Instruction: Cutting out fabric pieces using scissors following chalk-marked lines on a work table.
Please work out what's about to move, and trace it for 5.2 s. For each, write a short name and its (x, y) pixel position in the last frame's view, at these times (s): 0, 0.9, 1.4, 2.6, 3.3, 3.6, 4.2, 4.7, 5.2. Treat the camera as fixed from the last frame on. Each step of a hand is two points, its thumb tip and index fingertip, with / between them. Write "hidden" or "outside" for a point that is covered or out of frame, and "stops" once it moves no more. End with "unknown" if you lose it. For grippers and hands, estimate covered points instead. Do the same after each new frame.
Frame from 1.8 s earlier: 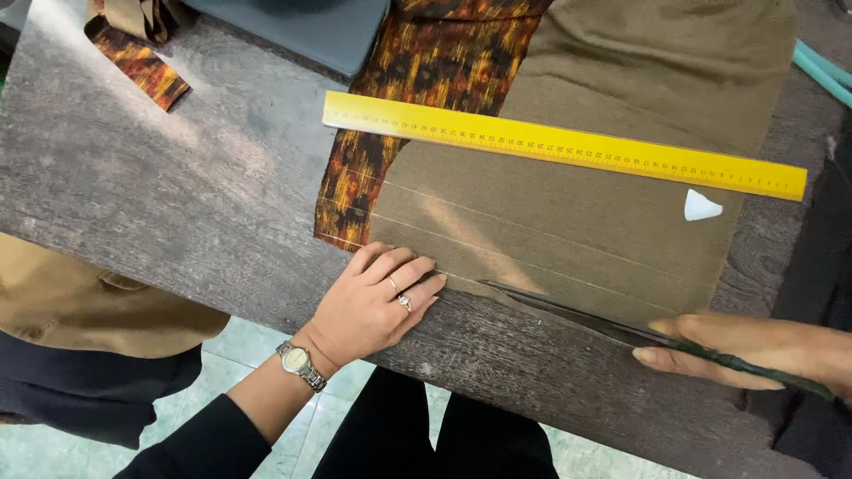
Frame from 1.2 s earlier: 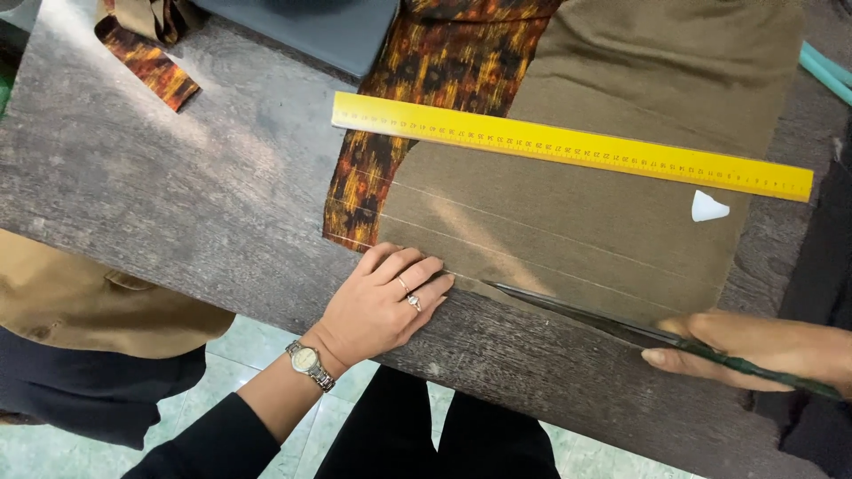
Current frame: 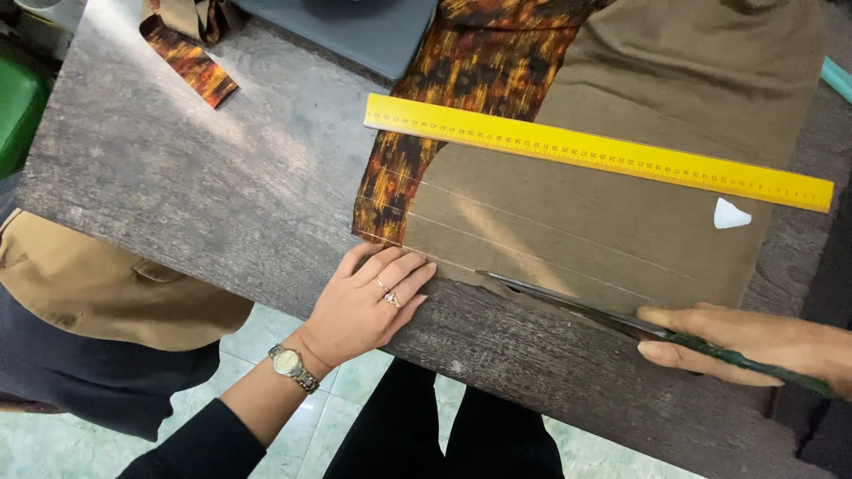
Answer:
large tailor's scissors with green-wrapped handles: (652, 331) (643, 327) (643, 326) (606, 315) (594, 312) (587, 309) (579, 306) (566, 304) (567, 305)
left hand: (428, 295)/(436, 266) (427, 299)/(435, 272) (428, 300)/(435, 273) (427, 300)/(430, 276) (425, 301)/(427, 279) (425, 300)/(423, 278) stops
right hand: (644, 349)/(657, 363) (625, 346)/(668, 359) (631, 345)/(670, 360) (585, 331)/(619, 350) (580, 332)/(611, 352) (569, 329)/(588, 345) (559, 323)/(608, 339) (547, 322)/(529, 326) (546, 323)/(578, 340)

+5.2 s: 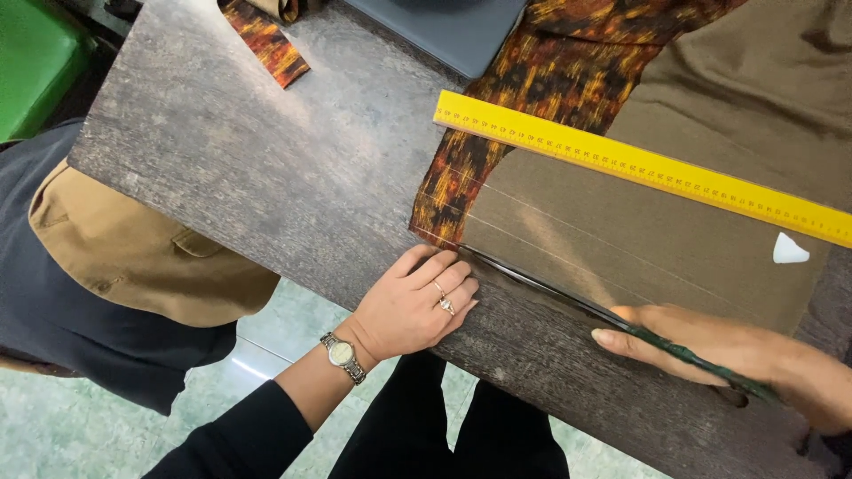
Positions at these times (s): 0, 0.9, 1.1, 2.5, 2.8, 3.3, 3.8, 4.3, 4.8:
large tailor's scissors with green-wrapped handles: (620, 323) (619, 324) (623, 322) (608, 313) (607, 314) (595, 306) (595, 305) (585, 299) (573, 299)
right hand: (599, 339)/(628, 360) (599, 340)/(641, 354) (603, 341)/(618, 362) (586, 329)/(621, 354) (581, 326)/(629, 344) (568, 319)/(618, 335) (573, 322)/(611, 344) (558, 314)/(601, 336) (549, 317)/(596, 325)

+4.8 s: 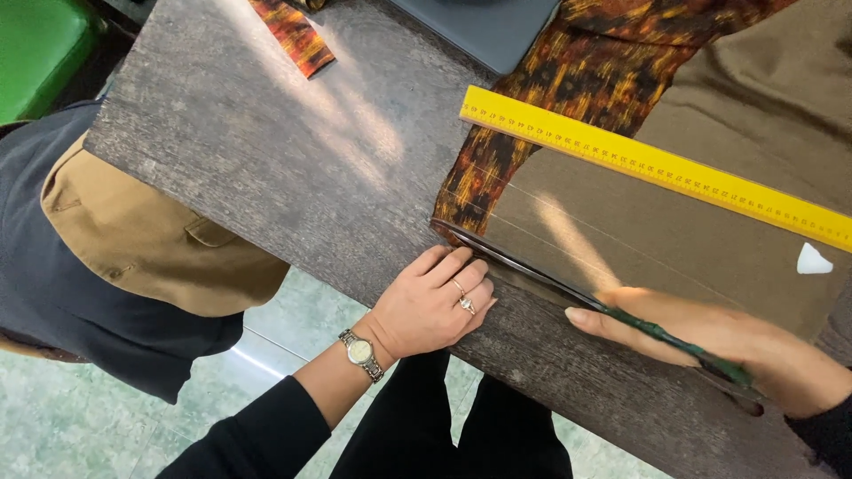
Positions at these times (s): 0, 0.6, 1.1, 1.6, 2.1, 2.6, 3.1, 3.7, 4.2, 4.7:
large tailor's scissors with green-wrapped handles: (595, 305) (593, 303) (663, 312) outside outside outside outside outside outside outside
thin olive fabric strip with patterned end: (556, 299) (556, 299) (556, 299) (668, 333) (850, 433) (766, 414) outside hidden hidden hidden
left hand: (499, 300)/(488, 285) (500, 301)/(489, 286) (504, 301)/(501, 285) (687, 387)/(693, 370) outside (638, 379)/(638, 362) outside outside (781, 438)/(806, 410) (775, 438)/(802, 405)
right hand: (570, 322)/(617, 331) (563, 314)/(610, 331) (642, 328)/(681, 354) (820, 411)/outside outside outside outside outside outside outside

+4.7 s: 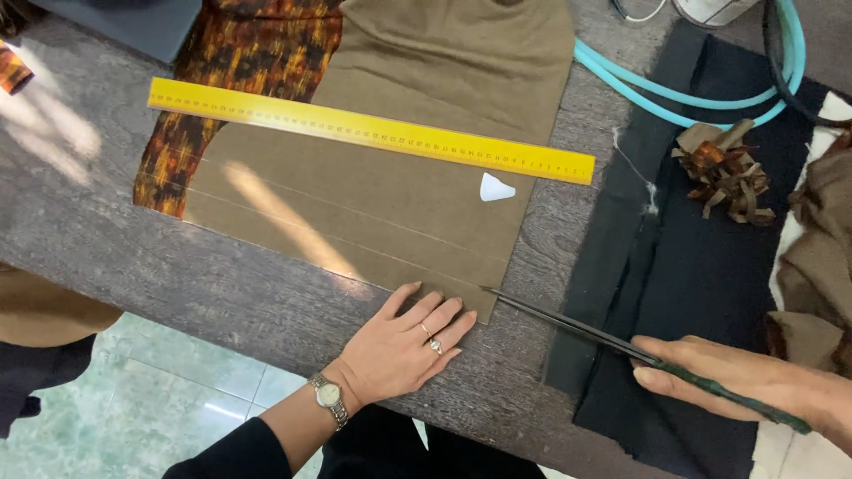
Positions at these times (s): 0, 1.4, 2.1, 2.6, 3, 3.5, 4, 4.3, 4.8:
large tailor's scissors with green-wrapped handles: (644, 357) (637, 352) (637, 349) (640, 348) (629, 343) (611, 339) (593, 331) (588, 329) (596, 335)
right hand: (639, 373)/(634, 338) (644, 366)/(623, 337) (625, 364)/(628, 331) (620, 367)/(643, 375) (619, 366)/(614, 323) (593, 356)/(630, 364) (575, 352)/(578, 320) (566, 348)/(580, 327) (581, 353)/(603, 346)

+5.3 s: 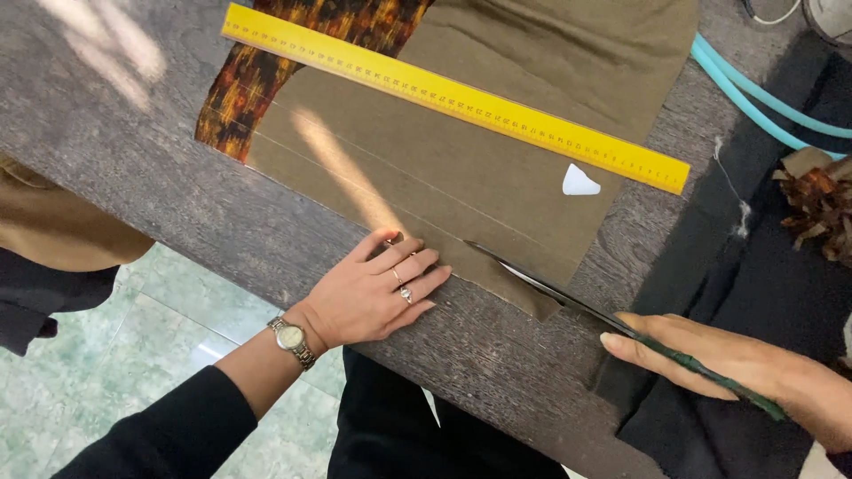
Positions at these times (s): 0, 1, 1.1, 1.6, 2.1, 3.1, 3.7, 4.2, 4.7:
large tailor's scissors with green-wrapped handles: (626, 330) (623, 327) (607, 321) (602, 315) (578, 304) (578, 305) (584, 304) (558, 293) (558, 288)
left hand: (435, 305)/(450, 269) (435, 303)/(450, 269) (433, 303)/(449, 269) (433, 303)/(448, 267) (433, 303)/(448, 267) (432, 301)/(446, 267) (432, 302)/(445, 268) (430, 302)/(445, 266) (373, 266)/(384, 229)
right hand: (604, 346)/(627, 364) (598, 340)/(616, 328) (583, 335)/(621, 355) (578, 327)/(625, 344) (554, 316)/(592, 333) (556, 317)/(591, 336) (558, 316)/(598, 330) (532, 304)/(569, 323) (535, 302)/(561, 324)

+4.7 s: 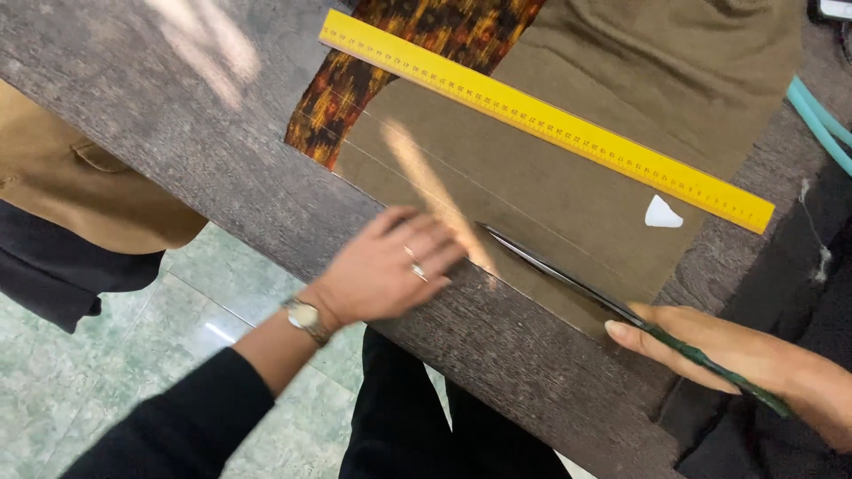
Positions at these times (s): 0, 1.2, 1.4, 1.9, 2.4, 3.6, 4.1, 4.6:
large tailor's scissors with green-wrapped handles: (634, 318) (602, 299) (587, 291) (589, 291) (572, 283) (560, 276) (541, 264) (543, 264)
left hand: (456, 284)/(470, 248) (405, 248)/(418, 215) (406, 247)/(418, 214) (406, 247)/(416, 213) (406, 248)/(416, 211) (353, 216)/(365, 183) stops
right hand: (610, 330)/(633, 353) (579, 307)/(578, 324) (563, 301)/(597, 324) (565, 303)/(606, 323) (549, 296)/(582, 308) (539, 288)/(580, 308) (517, 274)/(552, 298) (519, 274)/(561, 295)

